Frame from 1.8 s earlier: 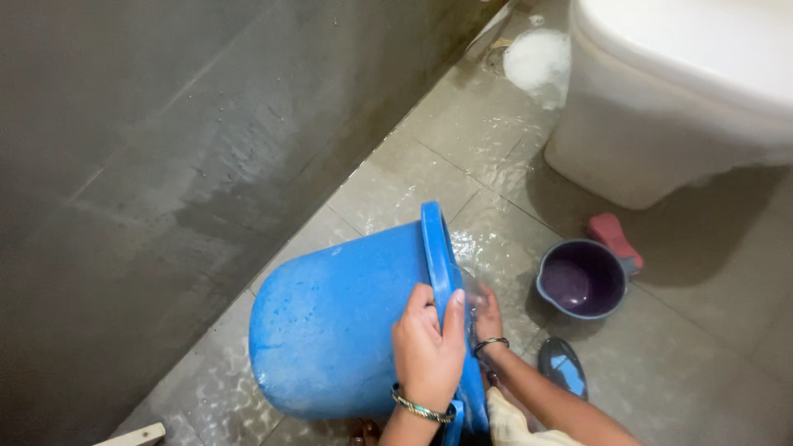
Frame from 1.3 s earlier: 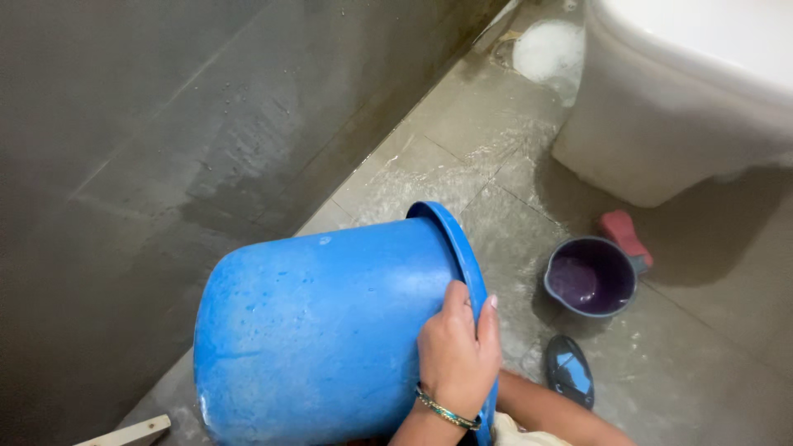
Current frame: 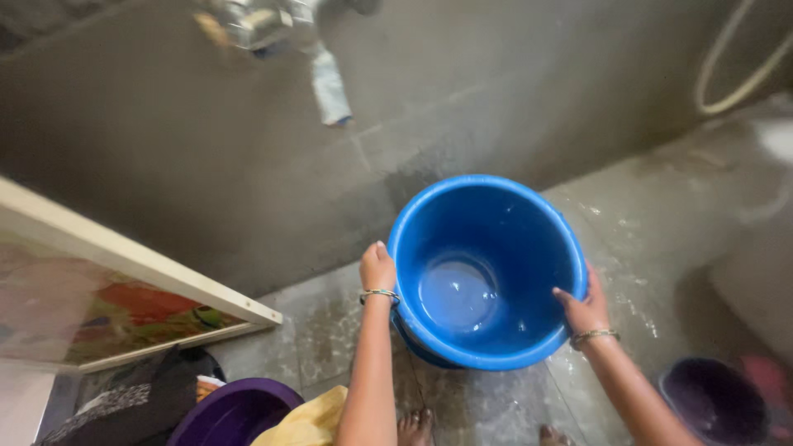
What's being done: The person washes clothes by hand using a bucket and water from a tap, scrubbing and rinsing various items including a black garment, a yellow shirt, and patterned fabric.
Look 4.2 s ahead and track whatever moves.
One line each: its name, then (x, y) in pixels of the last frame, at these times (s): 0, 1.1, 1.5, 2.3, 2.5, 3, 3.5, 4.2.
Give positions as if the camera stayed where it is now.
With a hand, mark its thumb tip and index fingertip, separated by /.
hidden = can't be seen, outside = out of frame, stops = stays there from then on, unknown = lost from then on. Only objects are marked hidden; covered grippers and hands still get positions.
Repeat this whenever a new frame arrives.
blue plastic bucket: (483, 273) (456, 264) (456, 264) (447, 273) (444, 275) (411, 300) (461, 294) (453, 294)
purple plastic basin: (238, 418) (238, 418) (238, 418) (238, 418) (238, 418) (238, 418) outside (281, 391)
metal tap handle: (362, 5) outside outside hidden hidden hidden hidden hidden
left hand: (380, 241)/(385, 253) (457, 14)/outside (422, 234)/(404, 215) (372, 263)/(352, 253) (339, 240)/(331, 232) outside outside outside
right hand: (554, 291)/(578, 259) (503, 248)/(531, 212) (445, 212)/(438, 213) (464, 349)/(454, 335) (452, 329)/(444, 308) (478, 288)/(487, 276) (539, 298)/(537, 296) (466, 346)/(462, 325)

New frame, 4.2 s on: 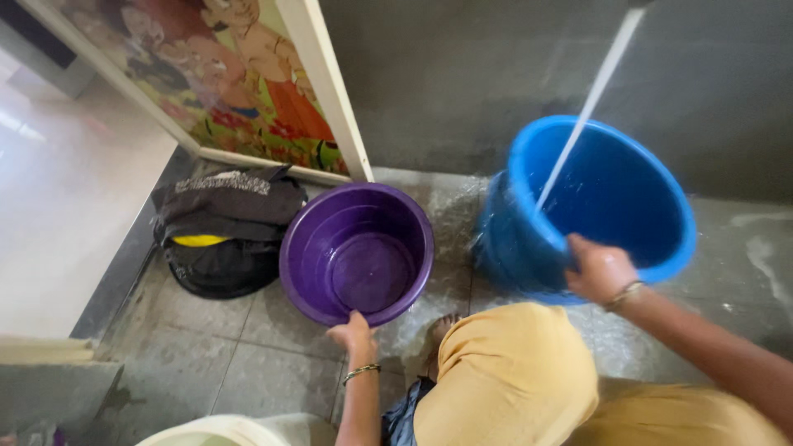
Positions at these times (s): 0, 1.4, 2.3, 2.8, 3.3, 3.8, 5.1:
blue plastic bucket: (585, 211) (527, 189) (539, 200) (528, 190) (512, 188) (524, 209) (541, 184)
black garment with silver print: (229, 204) (229, 204) (229, 204) (229, 204) (230, 220) (228, 223) (235, 129)
left hand: (354, 310)/(338, 328) (340, 165)/(326, 152) (389, 169)/(369, 156) (286, 176)/(275, 180) (215, 237)/(216, 242) (186, 223)/(192, 249) (177, 46)/(201, 48)
right hand: (568, 266)/(571, 247) (545, 242)/(548, 222) (500, 218)/(488, 190) (516, 267)/(506, 226) (529, 265)/(520, 244) (573, 282)/(563, 265) (469, 195)/(459, 170)

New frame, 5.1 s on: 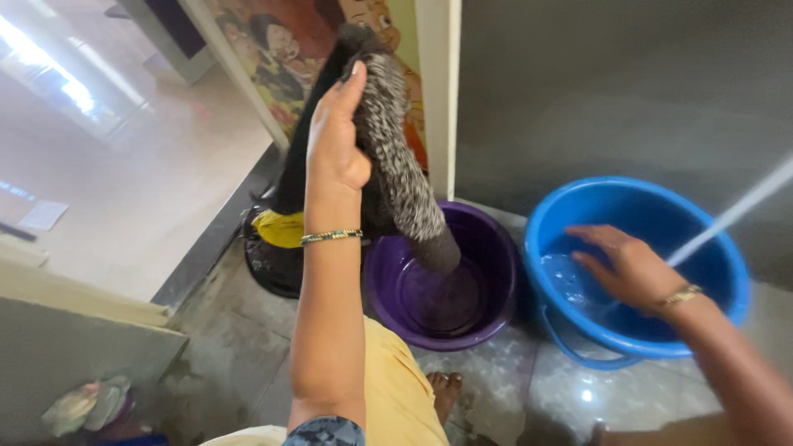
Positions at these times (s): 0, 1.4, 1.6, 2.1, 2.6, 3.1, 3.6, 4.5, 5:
black garment with silver print: (378, 149) (554, 272) (546, 272) (563, 275) (597, 265) (598, 262) (612, 268) (741, 295) outside
left hand: (359, 68)/(374, 71) (552, 195)/(557, 186) (584, 197)/(576, 183) (546, 232)/(543, 213) (611, 200)/(618, 182) (587, 228)/(577, 213) (616, 188)/(608, 182) (684, 186)/(660, 176) outside
right hand: (580, 260)/(573, 231) (594, 218)/(600, 193) (568, 241)/(586, 194) (608, 211)/(617, 205) (592, 233)/(651, 172) (624, 197)/(636, 191) (611, 241)/(656, 168) outside (767, 255)/outside

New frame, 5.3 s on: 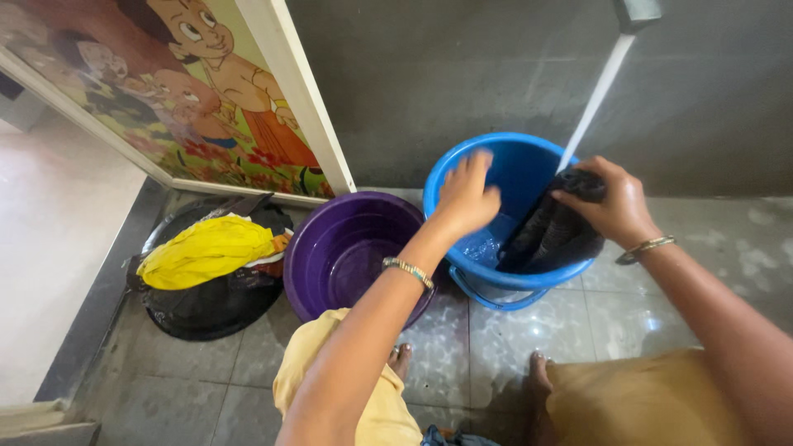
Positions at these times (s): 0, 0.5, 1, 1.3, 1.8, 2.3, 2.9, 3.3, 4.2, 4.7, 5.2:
blue plastic bucket: (511, 221) (506, 213) (528, 224) stops
black garment with silver print: (558, 225) (527, 220) (527, 221) (524, 224) (522, 221) (521, 207) (518, 212) (514, 210) (537, 219) (523, 231) (560, 202)
left hand: (497, 195)/(491, 165) (520, 294)/(531, 272) (521, 216)/(503, 169) (547, 211)/(531, 149) (544, 182)/(533, 168) (530, 177)/(528, 152) (513, 160)/(498, 157) (516, 167)/(505, 165) (546, 181)/(543, 166) (536, 191)/(543, 174) (560, 170)/(557, 158)
right hand: (556, 197)/(575, 169) (529, 189)/(541, 172) (523, 197)/(530, 171) (530, 194)/(538, 163) (548, 173)/(547, 157) (576, 175)/(569, 166) (547, 179)/(545, 163) (559, 178)/(546, 161) (563, 167)/(557, 157) (550, 184)/(535, 162) (583, 173)/(580, 157)

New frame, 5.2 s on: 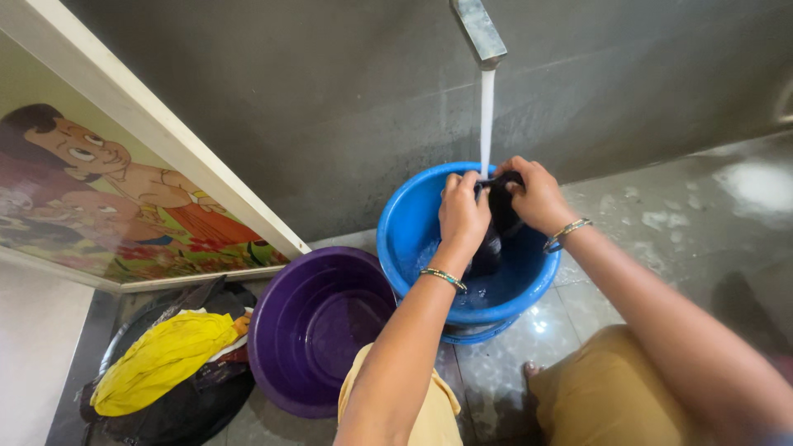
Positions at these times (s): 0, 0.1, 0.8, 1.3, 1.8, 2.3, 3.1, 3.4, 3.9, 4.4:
black garment with silver print: (496, 221) (499, 222) (499, 204) (511, 217) (498, 218) (501, 214) (510, 229) (508, 227) (504, 217) (501, 221)
left hand: (487, 191)/(480, 180) (489, 185)/(479, 175) (473, 185)/(464, 182) (494, 178)/(488, 174) (495, 193)/(468, 172) (472, 170)/(467, 169) (496, 174)/(498, 167) (491, 173)/(476, 149) (480, 206)/(471, 187) (473, 179)/(476, 171)
right hand: (509, 189)/(502, 174) (506, 193)/(503, 174) (536, 152)/(534, 145) (519, 177)/(514, 159) (523, 172)/(521, 161) (516, 175)/(521, 157) (499, 193)/(504, 167) (509, 179)/(519, 165) (525, 165)/(527, 153) (510, 180)/(513, 151)

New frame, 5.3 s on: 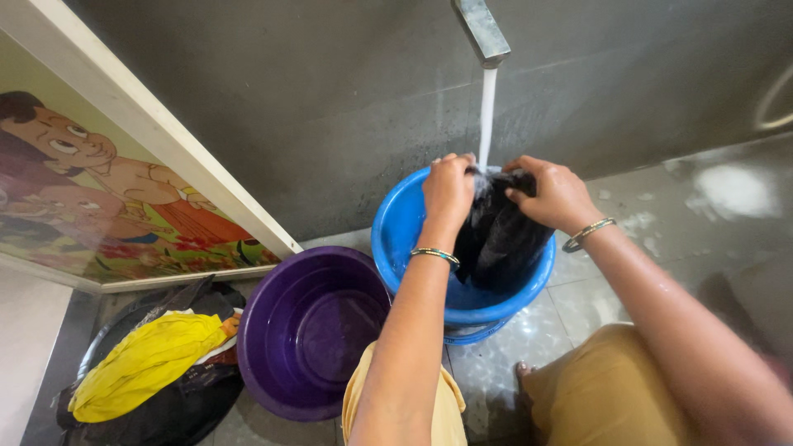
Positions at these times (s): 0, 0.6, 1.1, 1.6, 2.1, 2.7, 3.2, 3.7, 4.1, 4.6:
black garment with silver print: (498, 230) (481, 244) (477, 241) (488, 218) (486, 232) (471, 261) (474, 270) (431, 251) (448, 281) (480, 282)
left hand: (470, 174)/(475, 163) (474, 166)/(455, 147) (493, 240)/(447, 186) (498, 220)/(480, 170) (462, 222)/(448, 182) (394, 292)/(383, 245) (378, 277)/(366, 239) (379, 272)/(371, 237) (375, 276)/(367, 242) (382, 272)/(375, 234)
right hand: (510, 195)/(511, 170) (488, 189)/(497, 183) (473, 183)/(480, 180) (502, 168)/(516, 169) (490, 193)/(509, 182) (429, 296)/(430, 274) (454, 312)/(451, 297) (435, 232)/(436, 215) (454, 273)/(448, 251) (445, 275)/(440, 262)

